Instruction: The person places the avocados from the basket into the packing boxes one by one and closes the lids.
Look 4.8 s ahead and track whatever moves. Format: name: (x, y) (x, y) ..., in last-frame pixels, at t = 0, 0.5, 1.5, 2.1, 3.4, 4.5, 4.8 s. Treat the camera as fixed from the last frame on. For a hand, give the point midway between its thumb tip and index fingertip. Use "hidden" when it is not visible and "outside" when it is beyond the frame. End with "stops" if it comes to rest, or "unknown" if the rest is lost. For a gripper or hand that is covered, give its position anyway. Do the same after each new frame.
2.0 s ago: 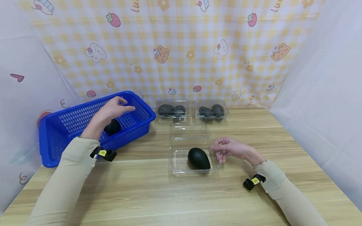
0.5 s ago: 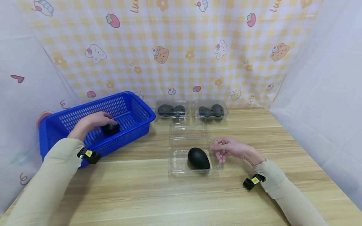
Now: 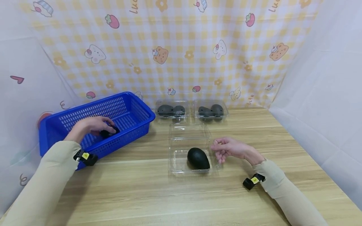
dark green avocado: (109, 131) (109, 132) (110, 127) (114, 121) (139, 116) (166, 132) (171, 137)
left hand: (110, 128) (108, 131) (110, 125) (115, 119) (140, 115) (168, 132) (174, 137)

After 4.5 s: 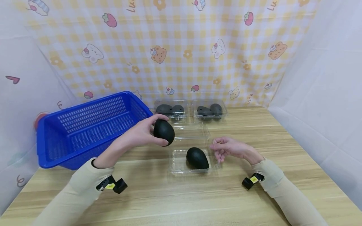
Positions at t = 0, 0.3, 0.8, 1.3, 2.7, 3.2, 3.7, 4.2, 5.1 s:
dark green avocado: (164, 132) (170, 137) (177, 143) (182, 149) (187, 158) stops
left hand: (166, 132) (172, 137) (180, 144) (186, 151) (190, 156) (189, 155) (185, 145) (171, 134) (168, 139)

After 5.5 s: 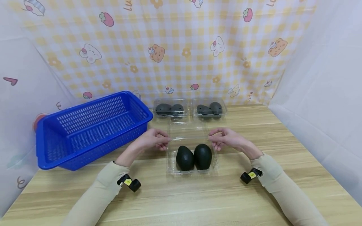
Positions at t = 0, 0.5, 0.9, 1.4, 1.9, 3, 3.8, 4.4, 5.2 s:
dark green avocado: (185, 158) (185, 161) (184, 161) (183, 156) (183, 155) (182, 151) (182, 152) (180, 145) (179, 140)
dark green avocado: (203, 157) (203, 160) (202, 160) (200, 155) (201, 154) (199, 150) (199, 151) (197, 143) (195, 138)
clear plastic clamshell box: (191, 153) (191, 153) (190, 151) (190, 145) (190, 146) (189, 149) (188, 150) (187, 143) (186, 139)
left hand: (167, 140) (166, 143) (165, 141) (164, 137) (164, 136) (162, 132) (162, 145) stops

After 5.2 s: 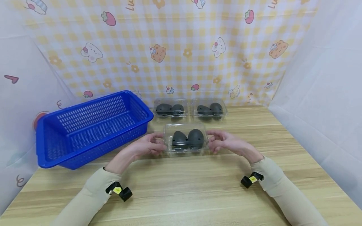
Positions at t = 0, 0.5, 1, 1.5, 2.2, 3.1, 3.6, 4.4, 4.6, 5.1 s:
dark green avocado: (180, 141) (180, 141) (179, 140) (179, 139) (178, 139) (182, 138) (189, 136) (198, 133) (201, 133) (204, 131)
dark green avocado: (196, 139) (196, 139) (195, 138) (194, 138) (194, 138) (198, 136) (205, 134) (213, 132) (215, 132) (220, 130)
clear plastic clamshell box: (186, 139) (186, 139) (185, 138) (185, 138) (185, 138) (189, 137) (196, 135) (205, 132) (207, 131) (211, 130)
left hand: (162, 142) (163, 150) (164, 151) (164, 151) (163, 152) (168, 151) (177, 147) (186, 144) (189, 143) (194, 142)
right hand: (206, 139) (206, 148) (205, 150) (205, 150) (205, 149) (208, 147) (216, 145) (224, 142) (227, 141) (231, 140)

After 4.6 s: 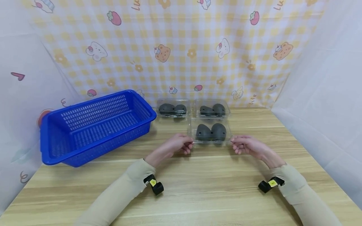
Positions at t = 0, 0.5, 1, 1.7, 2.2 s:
left hand: (192, 144) (196, 143) (198, 143) (197, 139) (188, 135)
right hand: (230, 142) (234, 141) (235, 141) (238, 137) (244, 126)

